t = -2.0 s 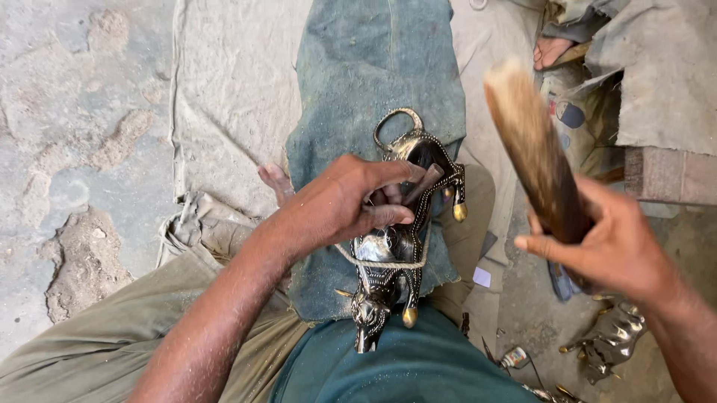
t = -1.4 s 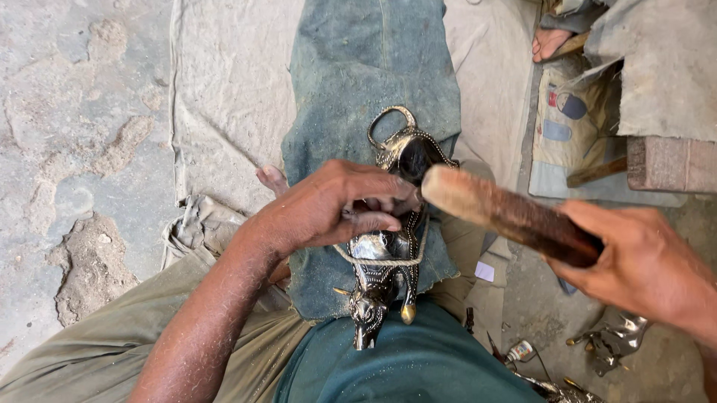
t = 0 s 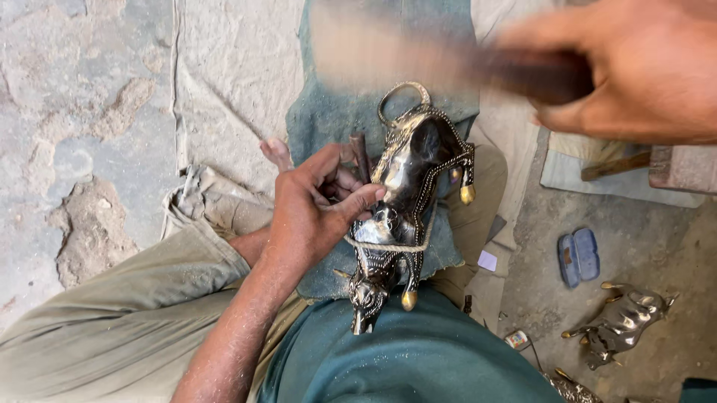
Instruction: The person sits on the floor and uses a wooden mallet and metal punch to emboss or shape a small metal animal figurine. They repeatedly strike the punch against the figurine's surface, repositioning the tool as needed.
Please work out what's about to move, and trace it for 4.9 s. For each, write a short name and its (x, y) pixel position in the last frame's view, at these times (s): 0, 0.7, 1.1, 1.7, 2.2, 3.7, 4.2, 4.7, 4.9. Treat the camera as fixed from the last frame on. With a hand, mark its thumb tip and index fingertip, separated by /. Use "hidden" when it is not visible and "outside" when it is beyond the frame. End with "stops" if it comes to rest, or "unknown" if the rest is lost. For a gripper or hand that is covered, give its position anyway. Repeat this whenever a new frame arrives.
wooden mallet stick: (459, 62) (430, 51) (538, 22) (611, 71) (480, 145) (486, 120) (511, 156) (555, 199) (521, 237)
metal punch: (362, 160) (360, 170) (343, 181) (359, 190) (361, 202) (399, 171) (425, 175) (453, 206) (456, 221)
left hand: (380, 191)/(364, 177) (379, 199)/(360, 189) (370, 199)/(345, 199) (384, 205)/(363, 195) (386, 208)/(357, 210) (412, 208)/(394, 182) (424, 211)/(421, 171) (442, 230)/(454, 198) (450, 236)/(467, 211)
right hand: (540, 111)/(507, 69) (490, 110)/(451, 56) (467, 75)/(460, 29) (557, 113)/(566, 31) (584, 190)/(557, 96) (546, 158)/(515, 109) (562, 191)/(552, 145) (539, 253)/(559, 227) (526, 263)/(549, 245)

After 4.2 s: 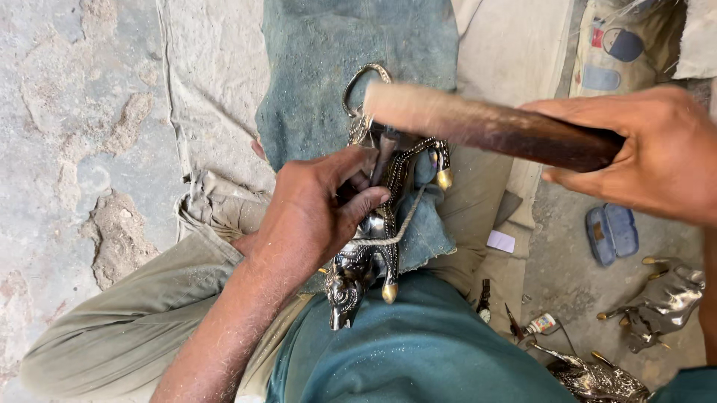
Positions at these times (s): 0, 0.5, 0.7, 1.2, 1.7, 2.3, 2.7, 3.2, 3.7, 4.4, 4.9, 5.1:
wooden mallet stick: (493, 128) (544, 171) (513, 215) (580, 186) (570, 229) (564, 262) (589, 324) (545, 297) (552, 158) (513, 94) (531, 199) (610, 128)
metal punch: (382, 160) (411, 191) (417, 206) (411, 196) (417, 217) (421, 243) (277, 251) (295, 193) (330, 191) (218, 215) (305, 204) (325, 201)
left hand: (384, 198)/(378, 157) (400, 218)/(413, 182) (409, 224)/(430, 195) (398, 214)/(417, 187) (401, 236)/(426, 208) (386, 230)/(426, 239) (314, 242)/(335, 223) (318, 216)/(309, 204) (352, 209)/(326, 172) (279, 214)/(257, 199) (343, 205)/(337, 182) (352, 210)/(343, 182)
right hand: (553, 161)/(537, 111) (530, 232)/(551, 202) (520, 243)/(544, 223) (525, 249)/(545, 217) (514, 256)/(541, 225) (515, 260)/(549, 243) (496, 264)/(546, 246) (484, 264)/(502, 258) (509, 223)/(542, 170) (528, 183)/(556, 135) (460, 228)/(471, 221) (508, 218)/(533, 192)

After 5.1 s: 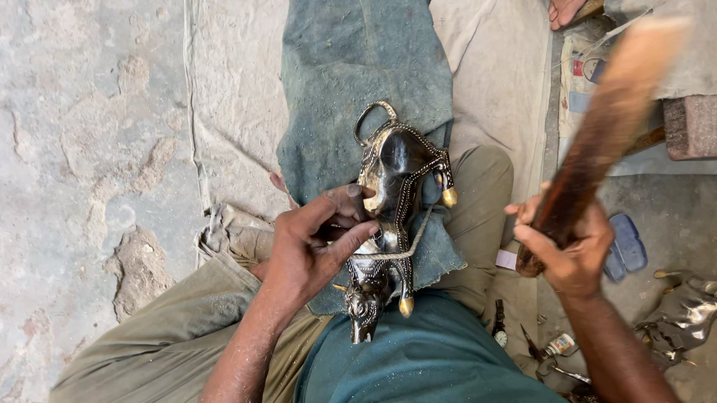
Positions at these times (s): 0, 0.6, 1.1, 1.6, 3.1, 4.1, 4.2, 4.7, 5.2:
wooden mallet stick: (594, 146) (470, 155) (476, 164) (537, 115) outside (574, 197) outside (559, 210) (652, 303)
metal punch: (345, 222) (365, 206) (368, 207) (366, 209) (378, 222) (386, 224) (384, 224) (392, 227) (280, 197)
left hand: (370, 229)/(360, 203) (377, 227)/(358, 190) (375, 234)/(364, 195) (375, 240)/(369, 198) (375, 247)/(386, 204) (376, 248)/(394, 210) (377, 246)/(395, 209) (379, 248)/(400, 209) (317, 218)/(307, 190)
right hand: (513, 230)/(533, 205) (578, 173)/(551, 132) (574, 184)/(550, 148) (583, 194)/(568, 145) (604, 224)/(621, 185) (606, 237)/(618, 204) (601, 233)/(627, 208) (609, 248)/(623, 209) (510, 260)/(541, 253)

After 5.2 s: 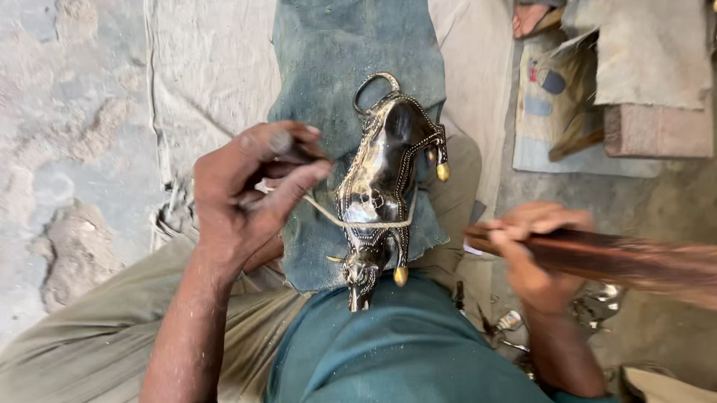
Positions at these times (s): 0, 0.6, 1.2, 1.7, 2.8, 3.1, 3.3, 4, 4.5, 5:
wooden mallet stick: (611, 257) (568, 208) (502, 171) (507, 108) (535, 110) (486, 189) (588, 163) outside (442, 11) (572, 85)
metal punch: (294, 151) (383, 130) (435, 136) (415, 116) (437, 122) (440, 155) (393, 106) (360, 109) (388, 101) (440, 125)
left hand: (330, 175)/(323, 145) (396, 147)/(393, 120) (420, 151)/(445, 125) (411, 137)/(420, 108) (418, 136)/(438, 110) (407, 144)/(445, 133) (410, 128)/(411, 92) (383, 126)/(356, 97) (400, 132)/(387, 91) (427, 141)/(443, 114)
right hand: (492, 228)/(522, 220) (435, 225)/(458, 203) (485, 202)/(507, 184) (521, 162)/(535, 144) (518, 168)/(534, 148) (490, 202)/(506, 189) (502, 181)/(524, 177) (526, 35)/outside (499, 62)/(489, 35) (503, 152)/(516, 138)

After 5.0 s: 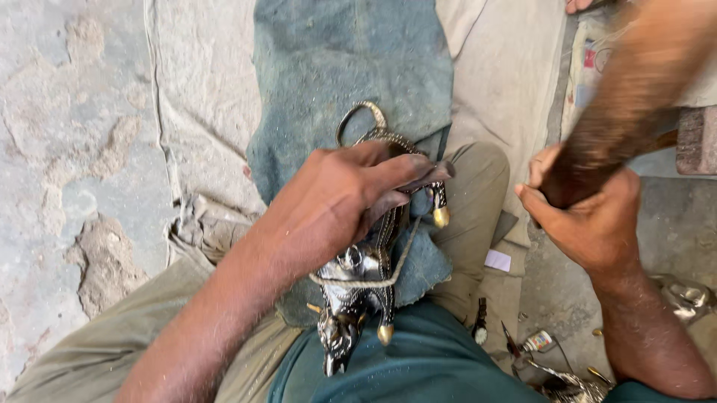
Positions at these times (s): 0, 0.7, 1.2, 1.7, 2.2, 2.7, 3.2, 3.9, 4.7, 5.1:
wooden mallet stick: (622, 106) (567, 209) (516, 234) (567, 209) (565, 240) (539, 213) (687, 184) (319, 13) (417, 79) (667, 153)
metal punch: (426, 178) (425, 198) (406, 220) (426, 189) (420, 201) (418, 197) (386, 166) (317, 159) (327, 167) (419, 163)
left hand: (409, 199)/(431, 163) (406, 212)/(440, 179) (397, 230)/(427, 206) (403, 204)/(432, 169) (401, 214)/(430, 184) (397, 210)/(416, 181) (380, 195)/(391, 152) (350, 176)/(321, 164) (362, 182)/(337, 163) (408, 189)/(425, 150)
right hand: (524, 187)/(541, 171) (535, 233)/(553, 227) (539, 235)/(550, 226) (516, 276)/(539, 247) (519, 270)/(542, 259) (531, 257)/(550, 245) (576, 204)/(618, 144) (437, 82)/(396, 32) (510, 132)/(499, 55) (534, 244)/(558, 198)

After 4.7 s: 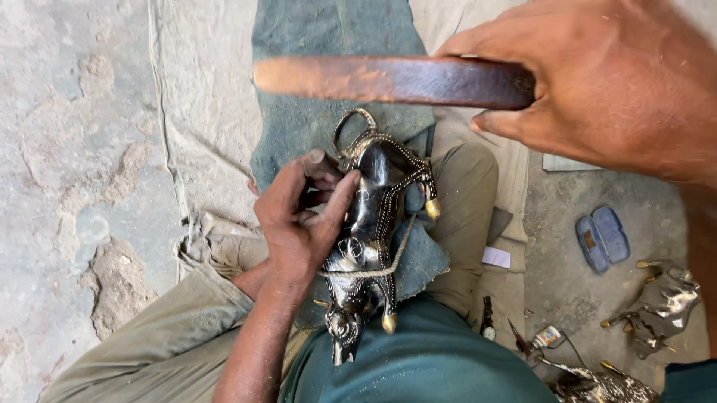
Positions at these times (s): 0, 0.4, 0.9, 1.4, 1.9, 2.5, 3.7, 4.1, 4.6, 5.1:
wooden mallet stick: (398, 81) (620, 127) (587, 177) (540, 218) (654, 166) (548, 54) (426, 113) (401, 99) (429, 110) (386, 111)
metal punch: (326, 166) (406, 153) (417, 163) (419, 187) (383, 160) (332, 154) (326, 155) (339, 160) (347, 152) (357, 154)
left hand: (358, 177)/(335, 161) (398, 176)/(410, 141) (394, 182)/(421, 144) (394, 186)/(417, 169) (381, 179)/(384, 148) (358, 171)/(332, 152) (357, 165)/(330, 165) (364, 167)/(340, 164) (369, 163)/(344, 161) (376, 163)/(348, 160)
right hand: (481, 119)/(463, 54) (517, 220)/(533, 177) (514, 241)/(537, 215) (506, 238)/(524, 231) (552, 206)/(567, 184) (480, 133)/(474, 65) (567, 135)/(514, 44) (538, 120)/(495, 45) (512, 105)/(479, 49) (472, 119)/(435, 55)

